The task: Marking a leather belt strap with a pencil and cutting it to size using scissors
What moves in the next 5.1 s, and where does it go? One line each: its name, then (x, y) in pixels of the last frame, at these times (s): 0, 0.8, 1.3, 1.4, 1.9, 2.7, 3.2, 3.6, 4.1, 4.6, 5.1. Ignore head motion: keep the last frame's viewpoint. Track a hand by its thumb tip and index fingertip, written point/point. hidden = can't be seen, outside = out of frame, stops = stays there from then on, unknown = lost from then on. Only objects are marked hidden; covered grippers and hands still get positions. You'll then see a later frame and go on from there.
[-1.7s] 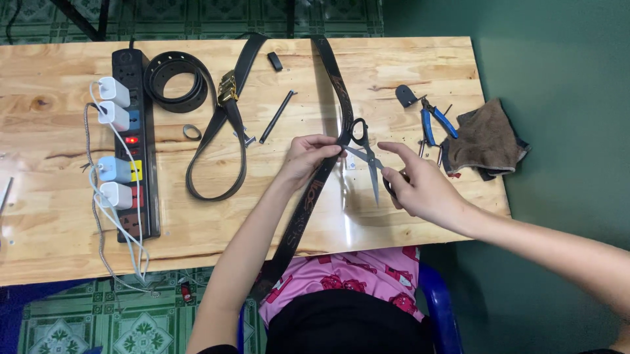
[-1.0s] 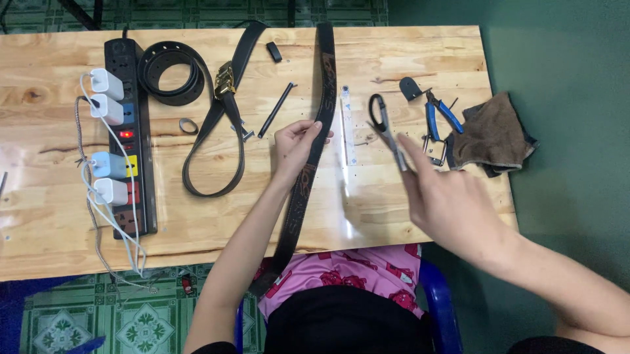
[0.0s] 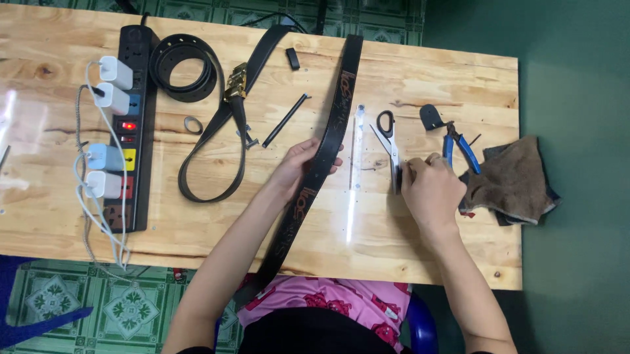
black leather belt strap with orange lettering: (326, 154) (340, 154) (348, 160) (347, 159) (348, 162) (353, 162) (351, 166) (353, 169) stops
small metal pin: hidden hidden hidden hidden hidden (442, 182) (374, 186) (361, 179) hidden hidden hidden
left hand: (323, 143)/(331, 147) (335, 158)/(344, 150) (349, 177)/(350, 156) (349, 174)/(345, 153) (352, 175)/(346, 152) (349, 172)/(358, 157) (343, 173)/(352, 159) (346, 176)/(351, 162) (353, 175)/(357, 163) stops
right hand: (405, 169)/(410, 170) (399, 143)/(396, 142) (454, 129)/(451, 126) (471, 127)/(468, 122) (458, 130)/(457, 126) (450, 187)/(447, 182) (383, 182)/(389, 173) (361, 180)/(365, 170) (360, 177)/(360, 171) stops

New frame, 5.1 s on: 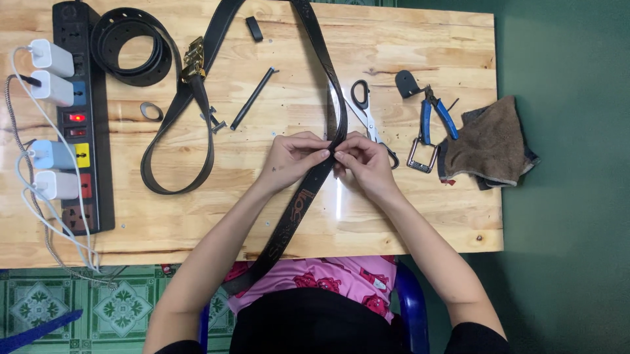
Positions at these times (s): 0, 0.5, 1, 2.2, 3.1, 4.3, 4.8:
left hand: (330, 153)/(332, 141) (327, 152)/(330, 140) (327, 156)/(332, 147) (328, 154)/(333, 142) (328, 174)/(328, 133) (328, 157)/(324, 138) (331, 157)/(329, 141)
right hand: (337, 153)/(335, 150) (335, 154)/(338, 154) (331, 157)/(353, 167) (339, 154)/(354, 162) (333, 160)/(331, 153) (335, 156)/(342, 147) (332, 158)/(343, 133)

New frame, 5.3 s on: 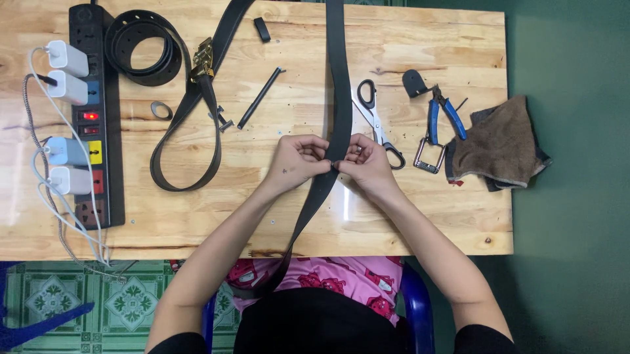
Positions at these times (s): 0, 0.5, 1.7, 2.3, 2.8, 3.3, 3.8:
black leather belt strap with orange lettering: (335, 157) (336, 156) (341, 158) (329, 152) (325, 164) (336, 172) (337, 171)
left hand: (334, 166)/(331, 146) (334, 165)/(333, 146) (334, 166)/(342, 149) (320, 165)/(321, 148) (317, 179)/(325, 140) (324, 188)/(339, 149) (325, 188)/(341, 150)
right hand: (334, 167)/(339, 147) (337, 164)/(342, 148) (342, 163)/(348, 149) (342, 155)/(356, 159) (337, 158)/(330, 154) (341, 175)/(339, 167) (341, 176)/(338, 168)

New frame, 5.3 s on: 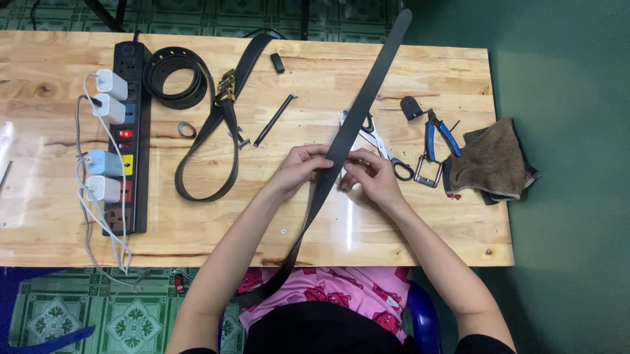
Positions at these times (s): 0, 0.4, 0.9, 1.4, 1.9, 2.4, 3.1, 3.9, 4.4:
black leather belt strap with orange lettering: (334, 164) (340, 167) (342, 167) (343, 170) (347, 174) (347, 171) (348, 178) (340, 176) (339, 179)
left hand: (334, 161)/(340, 154) (341, 179)/(346, 165) (336, 173)/(342, 158) (344, 174)/(348, 152) (344, 180)/(350, 158) (343, 177)/(345, 157) (347, 188)/(343, 176) (338, 185)/(340, 170) (342, 189)/(344, 173)
right hand: (345, 168)/(341, 157) (345, 168)/(343, 158) (341, 171)/(343, 155) (348, 174)/(350, 160) (346, 177)/(352, 155) (353, 175)/(362, 157) (347, 187)/(355, 161) (340, 182)/(342, 176) (340, 186)/(343, 181)

